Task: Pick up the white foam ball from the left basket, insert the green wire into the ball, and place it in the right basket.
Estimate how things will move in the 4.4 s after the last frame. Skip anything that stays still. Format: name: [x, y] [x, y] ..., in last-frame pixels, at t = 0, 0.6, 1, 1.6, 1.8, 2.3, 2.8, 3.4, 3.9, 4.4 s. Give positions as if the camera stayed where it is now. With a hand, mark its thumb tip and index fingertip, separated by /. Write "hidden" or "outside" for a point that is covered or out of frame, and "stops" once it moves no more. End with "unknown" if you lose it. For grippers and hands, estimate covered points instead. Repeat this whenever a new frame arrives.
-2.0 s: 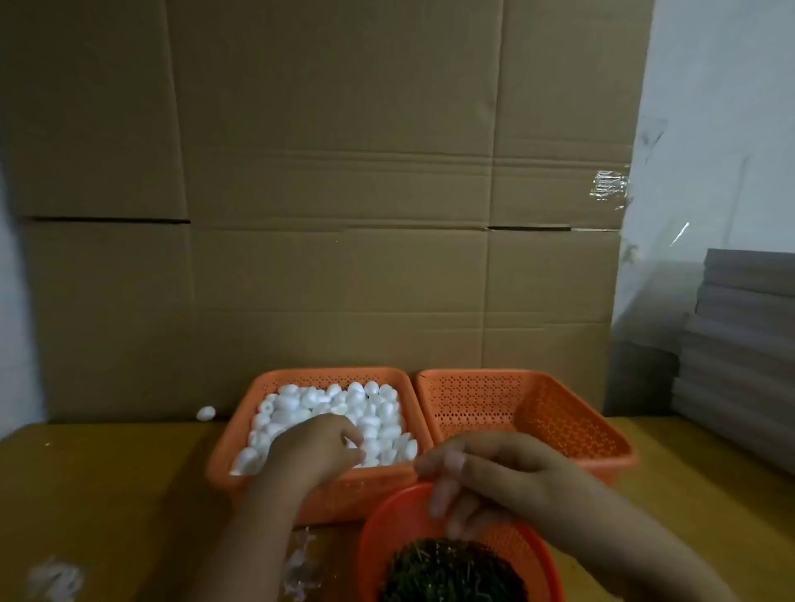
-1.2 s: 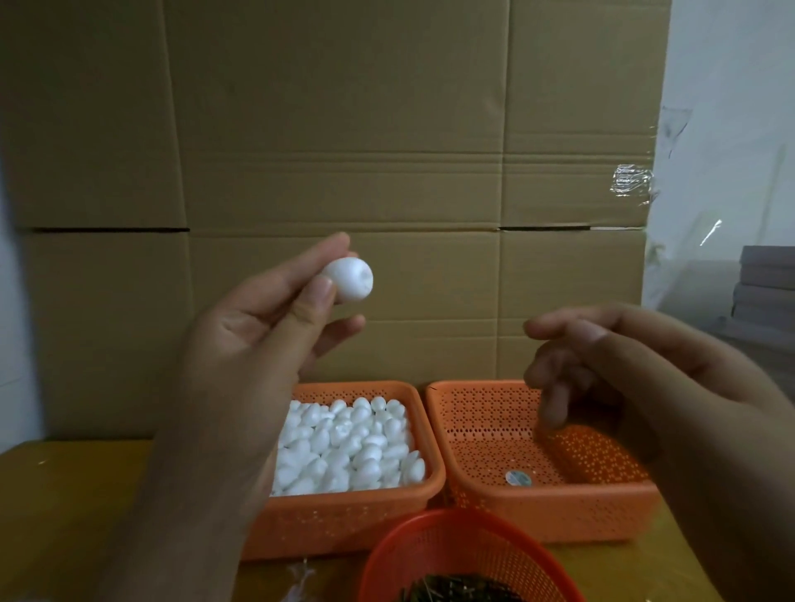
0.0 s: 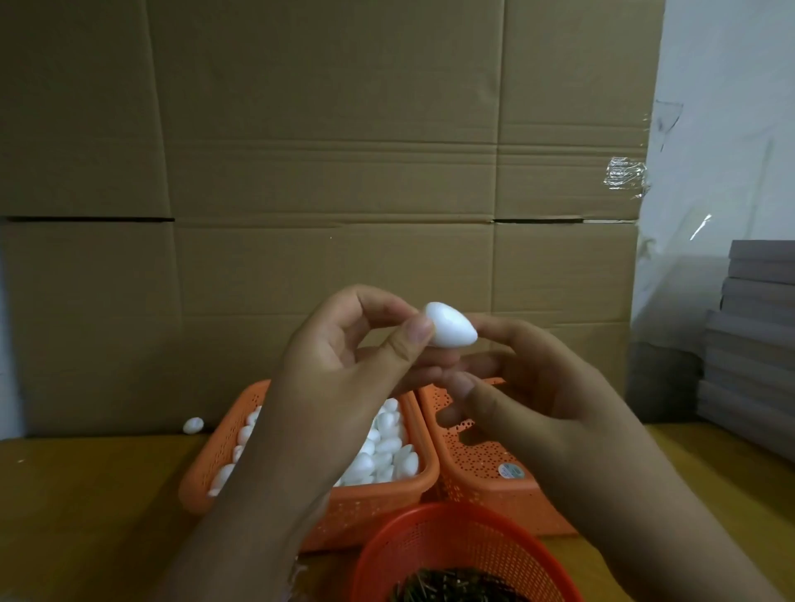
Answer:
white foam ball: [448, 326] [462, 353] [438, 341] hidden hidden hidden hidden [423, 342] [425, 340] [431, 343]
left hand: [428, 331]/[426, 323] [471, 391]/[477, 311] [464, 359]/[442, 332] unknown
right hand: [453, 394]/[440, 327] [482, 360]/[472, 326] [496, 354]/[477, 317] unknown

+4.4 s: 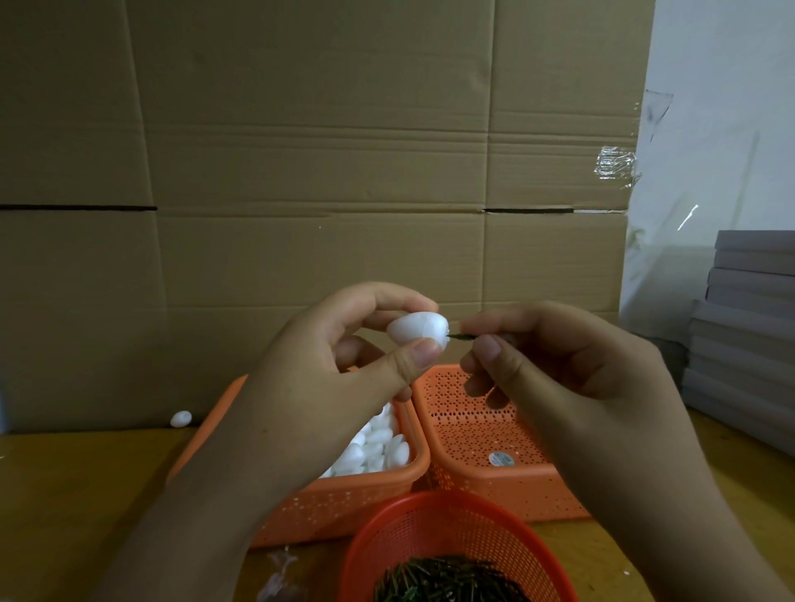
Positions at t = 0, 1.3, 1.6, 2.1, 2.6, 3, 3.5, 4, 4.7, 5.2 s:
white foam ball: [420, 330] [475, 366] [487, 437] hidden hidden hidden hidden hidden hidden hidden
white foam ball: hidden hidden hidden hidden [351, 447] [388, 343] [433, 352] [439, 346] [420, 340] [380, 303]
left hand: [442, 350]/[445, 313] [417, 367]/[416, 305] [310, 386]/[305, 379] [349, 437]/[361, 423] [362, 432]/[360, 435] [398, 364]/[398, 327] [450, 374]/[448, 334] [441, 375]/[452, 321] [442, 356]/[419, 330] [365, 281]/[407, 283]
right hand: [477, 353]/[453, 336] [476, 376]/[483, 363] [481, 428]/[491, 411] [486, 424]/[479, 431] [435, 448]/[428, 454] [452, 382]/[434, 387] [451, 359]/[416, 350] [470, 363]/[435, 341] [473, 366]/[446, 351] [480, 362]/[454, 353]

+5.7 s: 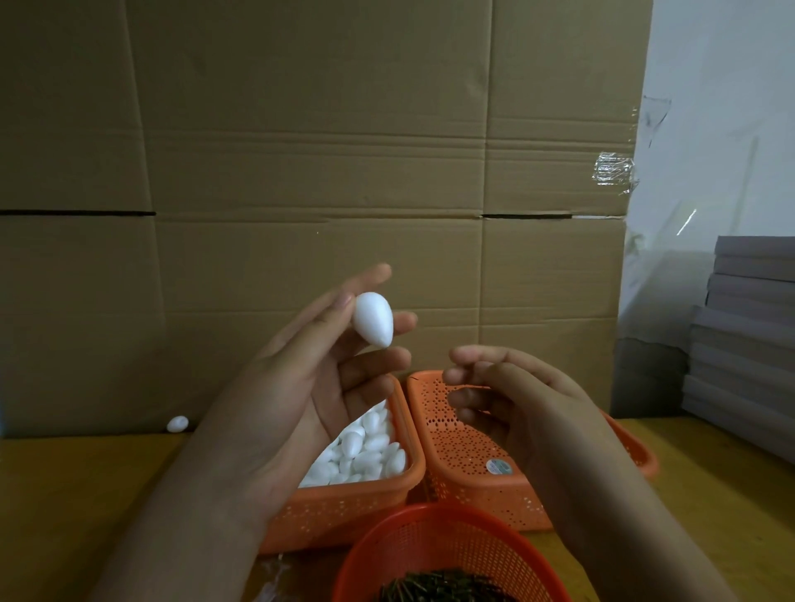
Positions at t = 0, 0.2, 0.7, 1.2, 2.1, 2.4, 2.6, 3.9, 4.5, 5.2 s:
white foam ball: [374, 319] [375, 320] [376, 340] [376, 308] [398, 338] [393, 338] [395, 357] [397, 360] [417, 363] [404, 339]
green wire stem: hidden hidden hidden hidden hidden hidden hidden [447, 378] [448, 363] [453, 348]
left hand: [354, 295]/[394, 272] [356, 295]/[397, 295] [374, 300]/[403, 326] [362, 308]/[406, 293] [413, 359]/[431, 324] [400, 357]/[422, 308] [411, 374]/[409, 325] [405, 375]/[416, 322] [437, 368]/[440, 356] [390, 332]/[423, 314]
right hand: [474, 369]/[446, 365] [475, 369]/[445, 366] [474, 368]/[444, 367] [474, 368]/[443, 366] [471, 368]/[442, 367] [443, 450]/[430, 473] [417, 559]/[421, 544] [452, 386]/[445, 387] [454, 369]/[439, 368] [459, 364]/[439, 346]

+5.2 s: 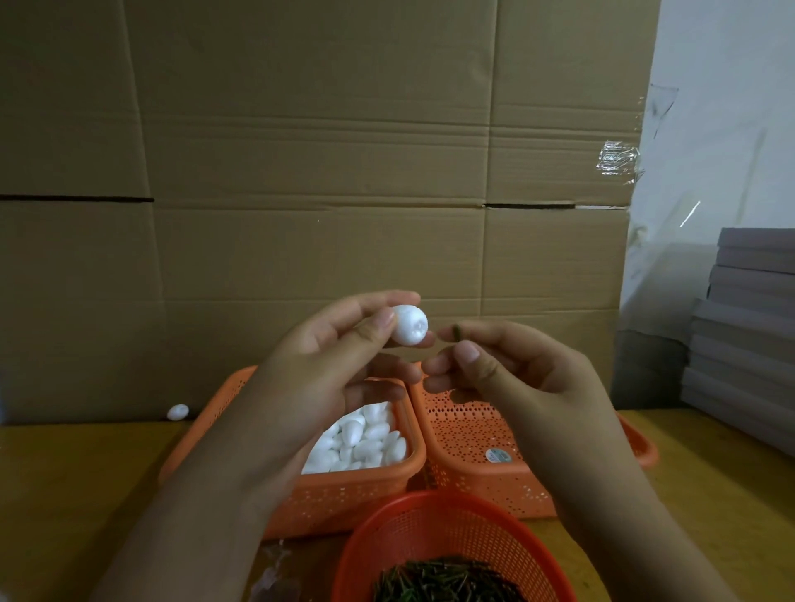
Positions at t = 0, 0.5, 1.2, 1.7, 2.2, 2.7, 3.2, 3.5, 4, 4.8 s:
white foam ball: [407, 325] [412, 327] [422, 336] [421, 338] [419, 329] [451, 304] [451, 304] [434, 315] [448, 311] [462, 447]
left hand: [393, 317]/[426, 300] [402, 326]/[421, 306] [426, 339]/[438, 318] [427, 342]/[432, 320] [427, 331]/[417, 294] [442, 347]/[440, 304] [439, 337]/[440, 309] [445, 335]/[441, 326] [441, 314]/[433, 300] [344, 295]/[365, 284]
right hand: [463, 350]/[443, 332] [468, 341]/[457, 330] [450, 345]/[451, 330] [460, 348]/[449, 344] [457, 354]/[433, 348] [449, 344]/[422, 338] [447, 343]/[426, 341] [429, 357]/[409, 356] [446, 351]/[430, 349] [472, 444]/[488, 444]

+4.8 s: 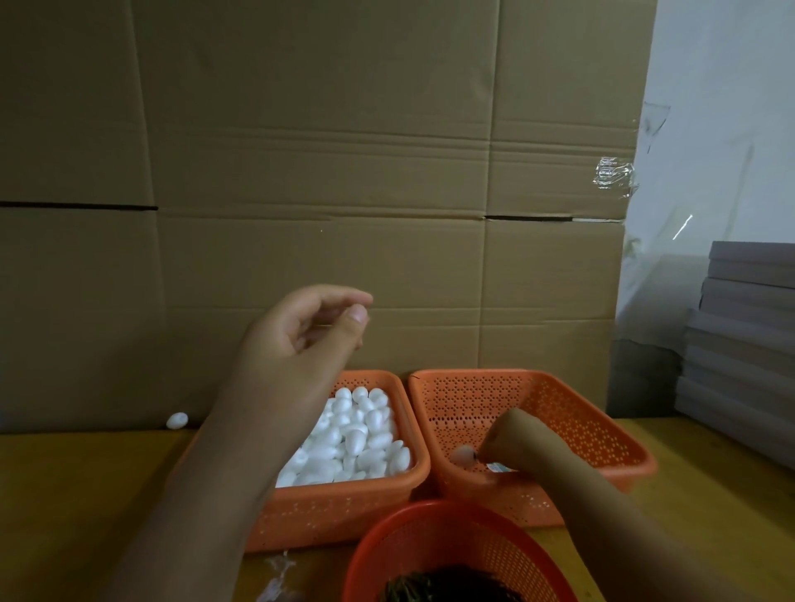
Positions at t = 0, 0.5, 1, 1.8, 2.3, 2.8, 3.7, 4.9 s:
green wire stem: hidden hidden hidden hidden hidden hidden [421, 423] [459, 404]
left hand: [357, 309]/[378, 298] [354, 370]/[364, 375] unknown
right hand: [473, 452]/[489, 452] [462, 419]/[460, 427] unknown

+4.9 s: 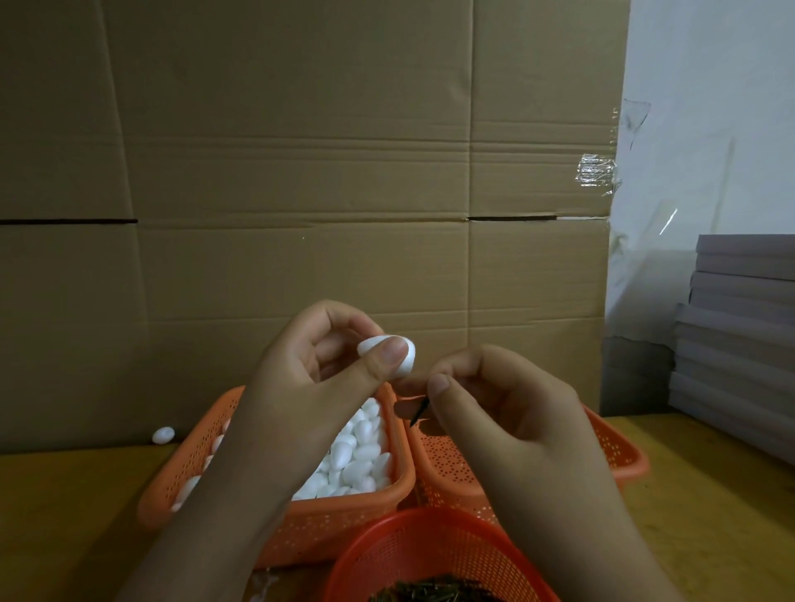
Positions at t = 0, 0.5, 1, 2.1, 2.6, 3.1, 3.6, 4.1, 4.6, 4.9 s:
white foam ball: [389, 355] [395, 351] [367, 323] [359, 376] [372, 378] [404, 360] stops
green wire stem: [420, 411] [437, 383] [447, 374] [443, 376] [447, 368] [450, 360] [453, 353] [442, 359] stops
left hand: [406, 348]/[389, 340] [418, 352]/[409, 322] [372, 348]/[381, 305] [360, 303]/[366, 394] [372, 321]/[404, 393] [437, 381]/[415, 347] [426, 382]/[431, 336] [435, 387]/[441, 333] [437, 392]/[424, 339] [440, 388]/[438, 328]
right hand: [432, 385]/[413, 403] [453, 362]/[431, 367] [470, 358]/[443, 364] [456, 357]/[441, 365] [460, 364]/[431, 355] [469, 356]/[444, 351] [471, 355]/[463, 355] [455, 364]/[444, 354] [450, 367]/[443, 360] [450, 371]/[432, 367]

